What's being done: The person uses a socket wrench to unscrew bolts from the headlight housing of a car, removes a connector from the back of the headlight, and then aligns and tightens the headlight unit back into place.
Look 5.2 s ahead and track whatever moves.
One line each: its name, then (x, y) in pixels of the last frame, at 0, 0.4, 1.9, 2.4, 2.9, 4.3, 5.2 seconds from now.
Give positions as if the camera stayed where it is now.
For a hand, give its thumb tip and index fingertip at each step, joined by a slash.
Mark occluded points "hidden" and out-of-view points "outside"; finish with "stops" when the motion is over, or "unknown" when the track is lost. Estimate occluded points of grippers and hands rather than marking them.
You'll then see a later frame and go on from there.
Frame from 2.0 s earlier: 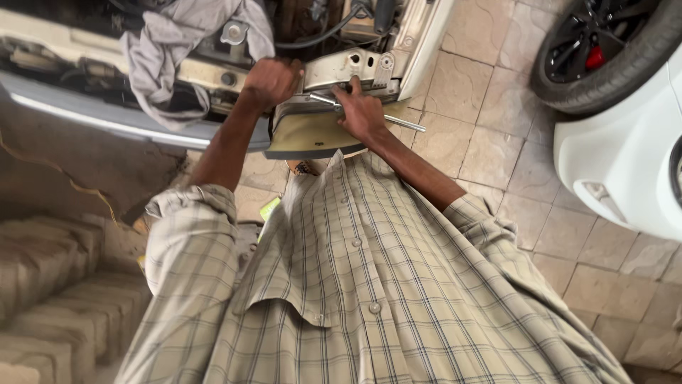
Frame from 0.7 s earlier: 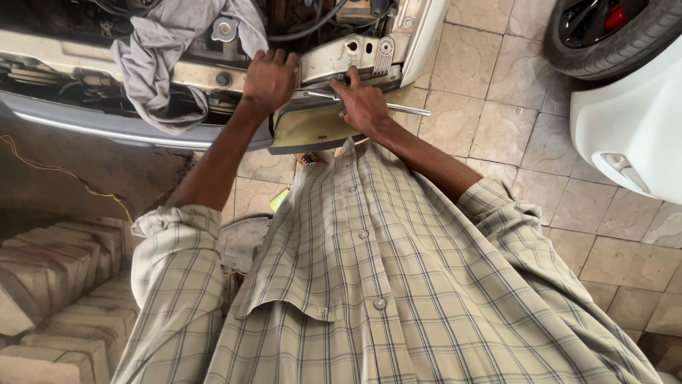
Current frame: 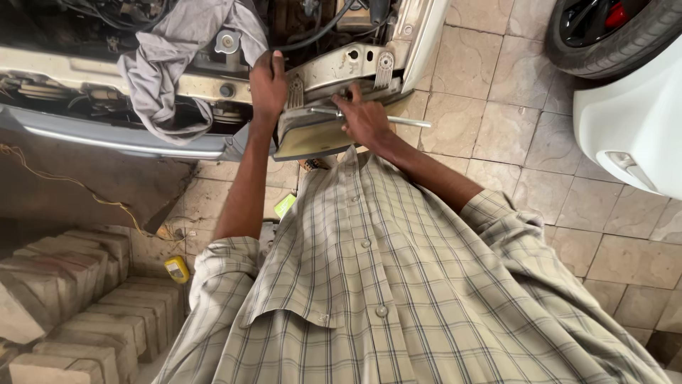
chrome T-handle socket wrench: (370, 116) (369, 119) (380, 118) (382, 125) (385, 120) (412, 119) (443, 108)
car headlight unit: (332, 122) (332, 122) (332, 122) (332, 122) (332, 122) (363, 121) (367, 109)
left hand: (276, 50)/(278, 65) (293, 67)/(293, 81) unknown
right hand: (346, 120)/(335, 93) (345, 126)/(337, 98) (342, 123)/(337, 92) (350, 129)/(342, 101) (350, 122)/(350, 111) (404, 120)/(402, 103) (434, 88)/(440, 85)

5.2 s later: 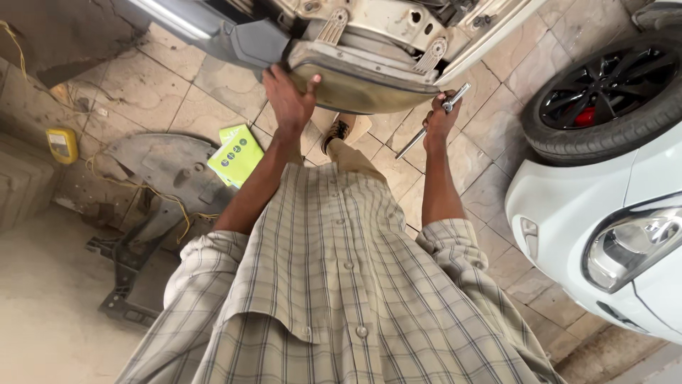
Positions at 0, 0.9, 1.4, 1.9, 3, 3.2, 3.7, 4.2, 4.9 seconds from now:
chrome T-handle socket wrench: (435, 118) (435, 120) (436, 118) (437, 117) (434, 140) (436, 140) (438, 141) (448, 129) (425, 113)
car headlight unit: (360, 77) (375, 63) (377, 58) (390, 70) (391, 85) (392, 92) (389, 92) (381, 87) (359, 80)
left hand: (319, 78)/(277, 66) (324, 86)/(282, 69) (305, 66)/(282, 51) (349, 76)/(313, 27) (340, 114)/(321, 71) (344, 131)/(323, 93) (349, 138)/(325, 100) (341, 138)/(313, 103) (344, 132)/(310, 96)
right hand: (437, 95)/(444, 96) (439, 102)/(446, 96) (440, 96)/(444, 96) (440, 96)/(446, 88) (431, 126)/(438, 115) (434, 128)/(440, 114) (436, 129)/(440, 113) (443, 121)/(447, 101) (413, 89)/(419, 77)

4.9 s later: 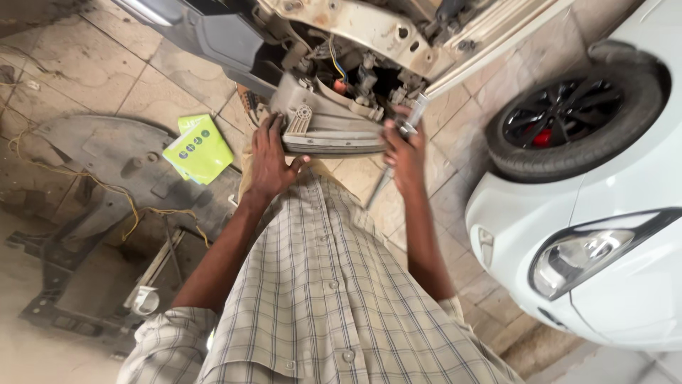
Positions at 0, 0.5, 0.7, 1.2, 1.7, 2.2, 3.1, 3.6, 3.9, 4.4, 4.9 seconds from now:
chrome T-handle socket wrench: (396, 149) (280, 92) (237, 87) (256, 120) (260, 118) (253, 119) (257, 111) (252, 112) (262, 115) (260, 110) (253, 100)
car headlight unit: (336, 122) (338, 118) (321, 120) (323, 118) (320, 127) (321, 126) (325, 128) (323, 128) (331, 129) (324, 125) (316, 120)
left hand: (313, 157)/(279, 116) (295, 132)/(285, 117) (245, 123)/(241, 119) (275, 156)/(252, 147) (288, 153)/(261, 152) (291, 146)/(258, 145) (288, 138)/(248, 142) (286, 138)/(243, 137) (292, 135)/(246, 134) (293, 134)/(248, 134) (290, 128)/(249, 129)
right hand: (387, 125)/(394, 111) (282, 103)/(287, 63) (316, 85)/(315, 75) (329, 81)/(351, 87) (329, 87)/(348, 92) (332, 90)/(342, 93) (347, 85)/(344, 76) (356, 77)/(360, 71) (357, 70)/(360, 71) (328, 77)/(327, 75) (300, 73)/(295, 65)

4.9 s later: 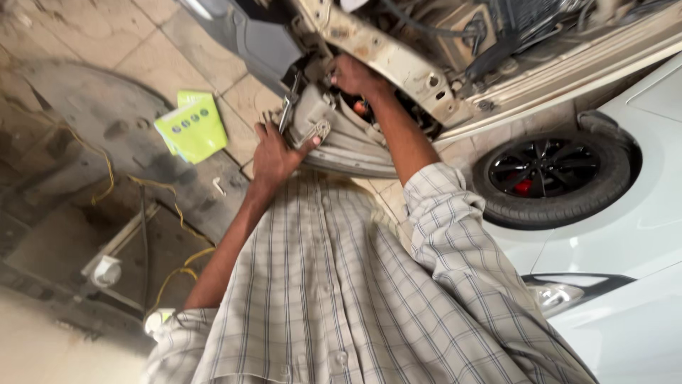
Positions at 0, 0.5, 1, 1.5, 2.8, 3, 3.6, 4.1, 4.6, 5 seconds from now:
chrome T-handle socket wrench: (288, 105) (286, 107) (290, 108) (294, 111) (296, 110) (296, 111) (297, 109) (297, 111) (302, 116) (305, 118)
car headlight unit: (346, 139) (340, 137) (344, 139) (344, 139) (352, 142) (354, 142) (356, 140) (356, 141) (358, 148) (358, 148)
left hand: (320, 142)/(274, 131) (318, 140)/(274, 133) (319, 141)/(275, 135) (322, 139)/(276, 126) (324, 141)/(278, 129) (325, 141)/(279, 130) (324, 139)/(280, 130) (325, 141)/(282, 133) (334, 148)/(282, 128) (337, 151)/(287, 135)
right hand: (333, 83)/(329, 74) (326, 81)/(324, 73) (324, 83)/(323, 76) (337, 83)/(326, 70) (390, 125)/(384, 122) (385, 127)/(380, 122) (391, 119)/(389, 113) (392, 105)/(396, 100) (400, 104)/(399, 91) (403, 101)/(399, 86)

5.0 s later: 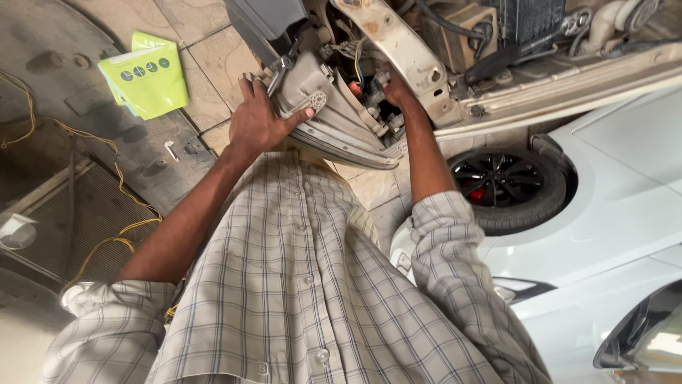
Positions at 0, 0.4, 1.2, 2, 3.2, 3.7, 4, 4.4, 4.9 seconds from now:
chrome T-handle socket wrench: (281, 70) (282, 75) (281, 63) (282, 57) (292, 50) (291, 49) (287, 48) stops
car headlight unit: (334, 117) (334, 119) (339, 113) (339, 111) (344, 105) (345, 103) (343, 103) (342, 103) (339, 108)
left hand: (312, 116)/(258, 85) (313, 118)/(257, 90) (308, 108)/(258, 88) (303, 110)/(252, 76) (311, 102)/(264, 64) (314, 101)/(264, 70) (311, 104)/(259, 71) (311, 108)/(255, 70) (308, 107)/(259, 78)
right hand: (384, 81)/(383, 64) (388, 69)/(387, 63) (388, 75)/(384, 68) (348, 67)/(353, 62) (340, 86)/(339, 75) (349, 81)/(350, 64) (353, 77)/(362, 63) (357, 76)/(368, 52) (349, 84)/(357, 59)

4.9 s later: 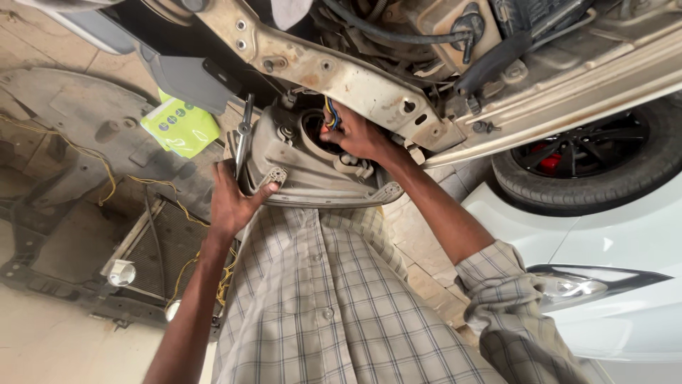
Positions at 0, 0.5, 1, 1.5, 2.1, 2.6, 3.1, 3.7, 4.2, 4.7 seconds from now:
chrome T-handle socket wrench: (243, 137) (240, 142) (239, 141) (241, 141) (243, 141) (241, 151) (241, 147) (246, 151) (219, 139) (210, 115)
car headlight unit: (315, 167) (316, 171) (317, 170) (318, 172) (316, 169) (315, 173) (323, 168) (328, 178) (308, 168) (300, 149)
left hand: (278, 187)/(232, 166) (275, 193)/(231, 171) (275, 192)/(229, 171) (276, 193)/(230, 168) (276, 187)/(232, 169) (275, 190)/(232, 169) (269, 188)/(231, 172) (268, 192)/(236, 169) (251, 180)/(211, 155) (242, 151)/(200, 136)
right hand: (321, 137)/(325, 106) (337, 123)/(327, 117) (322, 135)/(316, 123) (322, 135)/(319, 125) (311, 131)/(311, 112) (286, 132)/(288, 128) (427, 191)/(417, 184) (403, 170)/(406, 160) (391, 155)/(392, 146) (398, 161)/(396, 150)

